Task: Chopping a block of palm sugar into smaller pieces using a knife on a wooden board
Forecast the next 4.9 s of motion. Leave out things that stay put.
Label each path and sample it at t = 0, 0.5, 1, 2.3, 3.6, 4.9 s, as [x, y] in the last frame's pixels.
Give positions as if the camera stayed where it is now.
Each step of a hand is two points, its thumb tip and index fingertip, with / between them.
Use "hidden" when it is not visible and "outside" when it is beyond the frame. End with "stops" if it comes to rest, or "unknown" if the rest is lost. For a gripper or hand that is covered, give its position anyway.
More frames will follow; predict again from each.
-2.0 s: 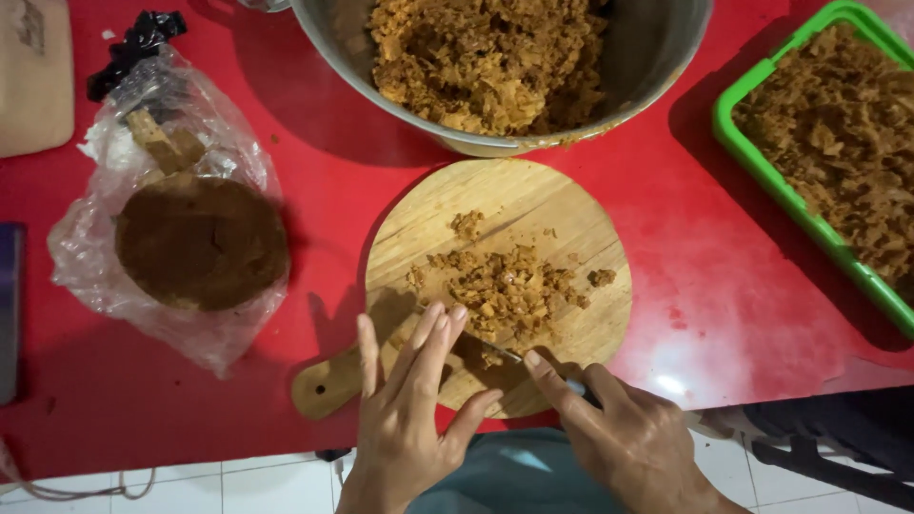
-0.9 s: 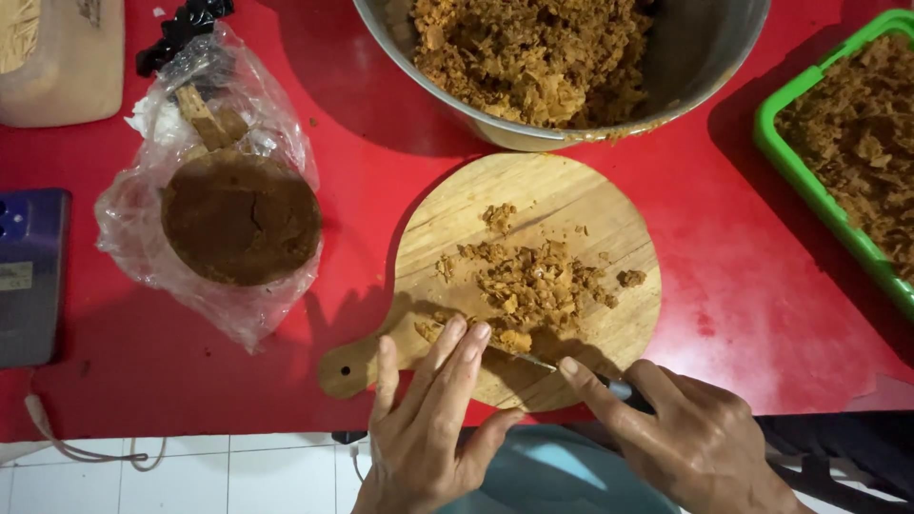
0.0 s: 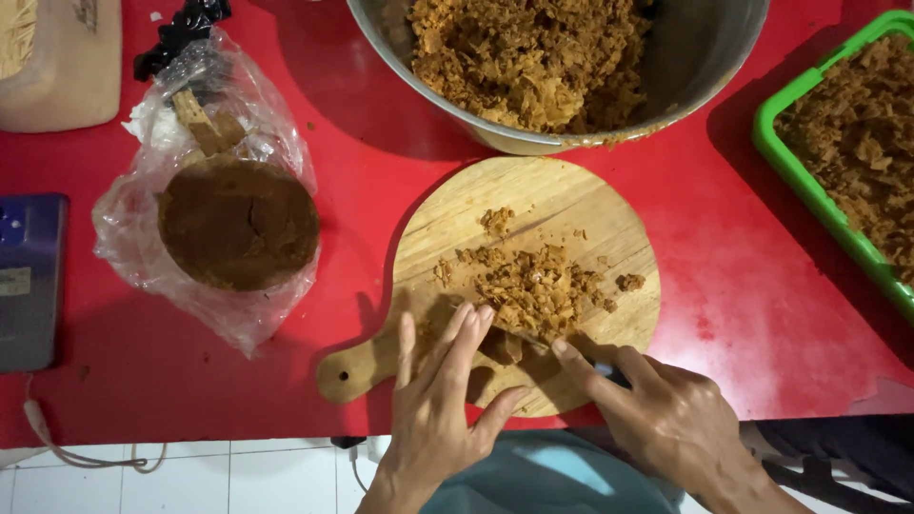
kitchen knife with dark handle: [554, 348] [549, 370] [547, 360] [559, 373] [563, 334] [524, 355]
small chunk of palm sugar: [498, 346] [495, 355] [493, 349] [492, 363] [505, 368] [437, 337]
left hand: [526, 388]/[474, 320] [526, 406]/[472, 341] [521, 388]/[472, 326] [517, 424]/[476, 372] [508, 389]/[510, 384] [442, 355]/[364, 301]
right hand: [614, 380]/[563, 349] [613, 394]/[563, 368] [591, 391]/[560, 363] [622, 393]/[574, 371] [606, 374]/[582, 328] [585, 408]/[546, 352]

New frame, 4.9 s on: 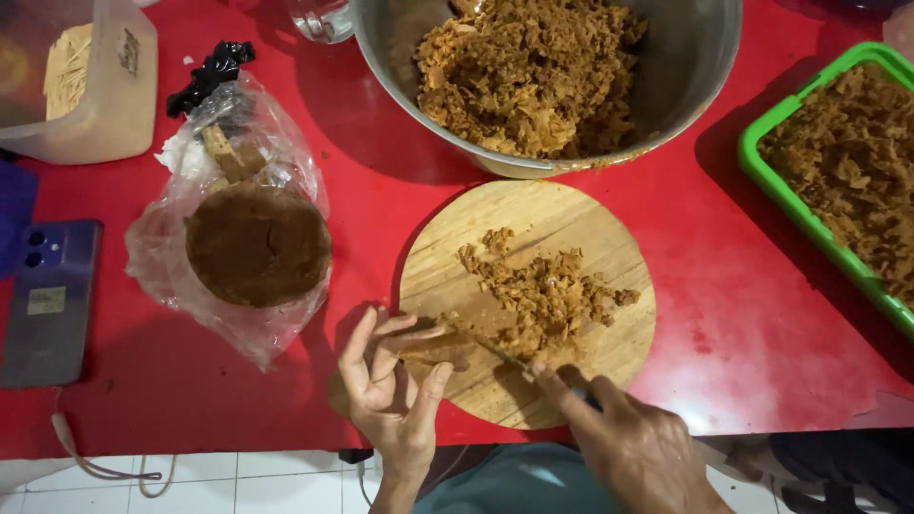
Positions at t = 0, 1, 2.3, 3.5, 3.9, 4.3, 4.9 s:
kitchen knife with dark handle: [526, 370] [597, 168] [633, 264] [766, 207] [740, 169] [780, 160] [748, 134]
small chunk of palm sugar: [440, 348] [481, 353] [485, 355] [494, 347] stops
left hand: [444, 366]/[372, 315] [509, 377]/[481, 326] [513, 382]/[484, 321] [517, 405]/[484, 325] [515, 403]/[485, 324] [519, 396]/[497, 325] [458, 132]/[462, 118]
right hand: [586, 421]/[546, 366] [608, 195]/[580, 210] [640, 290]/[630, 311] [801, 218]/[804, 209] [792, 183]/[790, 168] [826, 175]/[847, 161] [787, 134]/[803, 120]

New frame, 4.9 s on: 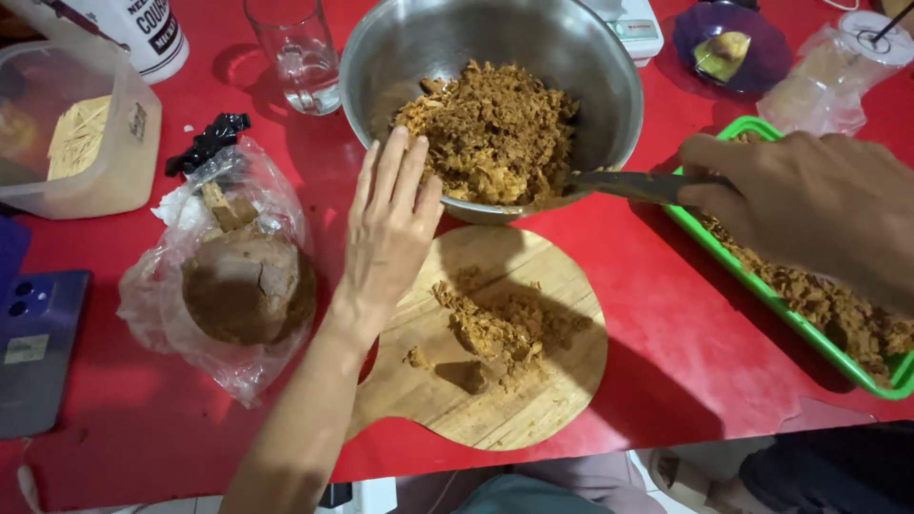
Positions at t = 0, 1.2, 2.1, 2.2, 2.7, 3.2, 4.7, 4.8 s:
kitchen knife with dark handle: [660, 188] [593, 193] [569, 311] [564, 319] [564, 350] [529, 372] [555, 345] [560, 340]
left hand: [430, 190]/[433, 179] [472, 299]/[456, 274] [468, 422]/[397, 372] [470, 417]/[400, 372] [500, 407]/[435, 332] [498, 397]/[457, 360] [486, 388]/[466, 364] [486, 386]/[469, 361]
right hand: [686, 188]/[698, 178] [623, 224]/[622, 193] [608, 339]/[606, 312] [605, 349]/[603, 320] [601, 381]/[583, 346] [588, 402]/[543, 368] [610, 373]/[581, 345] [613, 373]/[587, 342]

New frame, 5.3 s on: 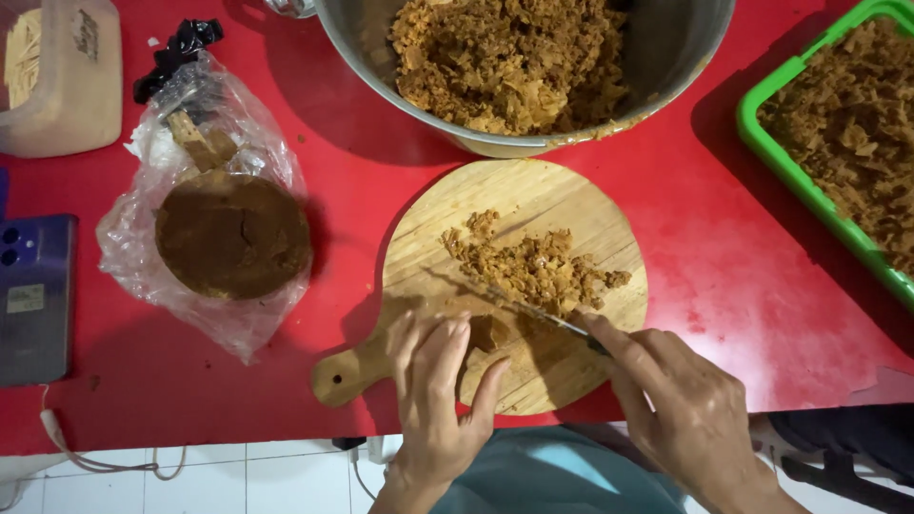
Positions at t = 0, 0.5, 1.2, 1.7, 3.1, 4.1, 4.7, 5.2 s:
kitchen knife with dark handle: [560, 324] [543, 358] [540, 334] [543, 353] [541, 338] [541, 336] [539, 348] [539, 337]
left hand: [503, 359]/[463, 332] [499, 365]/[455, 349] [518, 369]/[459, 308] [511, 392]/[452, 339] [506, 374]/[453, 311] [517, 373]/[459, 301] [513, 382]/[460, 323] [510, 374]/[464, 303]
right hand: [620, 354]/[590, 318] [603, 376]/[553, 352] [612, 358]/[552, 332] [609, 368]/[557, 348] [603, 362]/[552, 335] [602, 364]/[550, 335] [603, 368]/[546, 347] [607, 370]/[548, 339]

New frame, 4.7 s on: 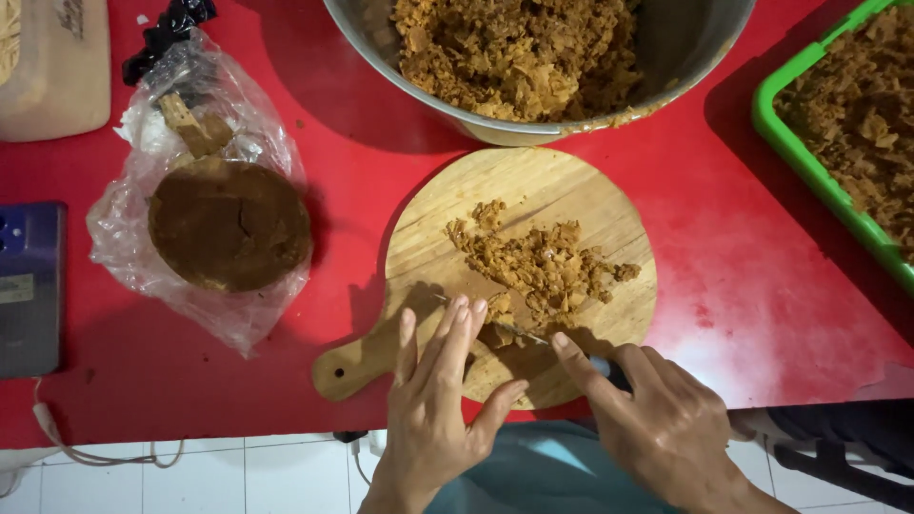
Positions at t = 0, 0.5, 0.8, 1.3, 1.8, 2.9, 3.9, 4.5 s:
kitchen knife with dark handle: [548, 343] [547, 331] [550, 350] [546, 333] [548, 344] [547, 339] [551, 355] [543, 363]
left hand: [522, 378]/[469, 318] [520, 369]/[473, 297] [521, 382]/[471, 324] [530, 368]/[478, 295] [521, 373]/[473, 308] [523, 367]/[482, 302] [517, 390]/[470, 344] [501, 397]/[465, 352]

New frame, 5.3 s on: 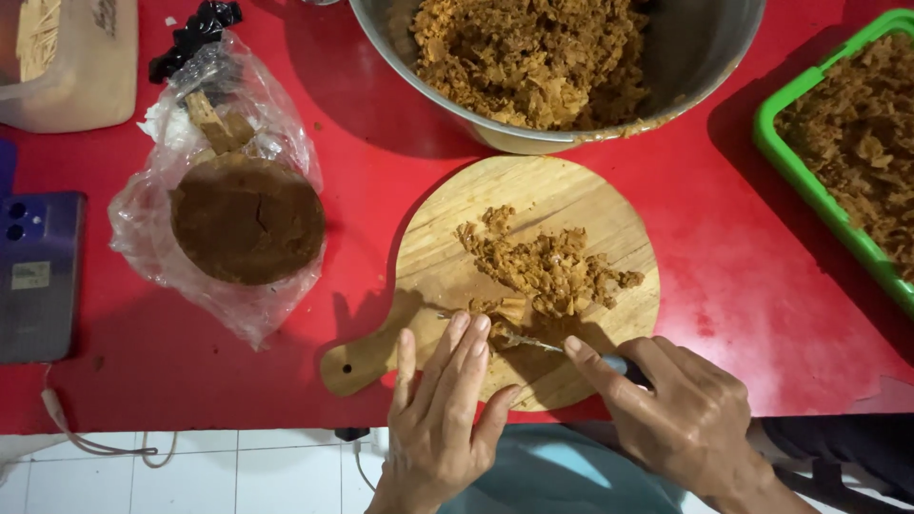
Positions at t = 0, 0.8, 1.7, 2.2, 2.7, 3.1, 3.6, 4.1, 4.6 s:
kitchen knife with dark handle: [560, 350] [554, 334] [560, 338] [557, 330] [543, 366] [570, 312] [572, 313] [579, 309] [584, 310]
small chunk of palm sugar: [497, 340] [498, 337] [498, 333] [474, 341] [460, 317] [503, 324] [510, 325] [514, 325] [504, 315]
left hand: [517, 391]/[487, 348] [519, 376]/[479, 327] [525, 379]/[489, 324] [484, 357]/[455, 321] [462, 331]/[413, 298] [509, 342]/[504, 298] [494, 347]/[527, 329] [536, 343]/[501, 318] [492, 344]/[514, 323]
right hand: [621, 356]/[572, 343] [602, 343]/[568, 330] [627, 354]/[571, 335] [610, 357]/[588, 333] [594, 386]/[563, 373] [621, 338]/[584, 312] [618, 337]/[600, 314] [622, 334]/[603, 310] [632, 333]/[612, 309]

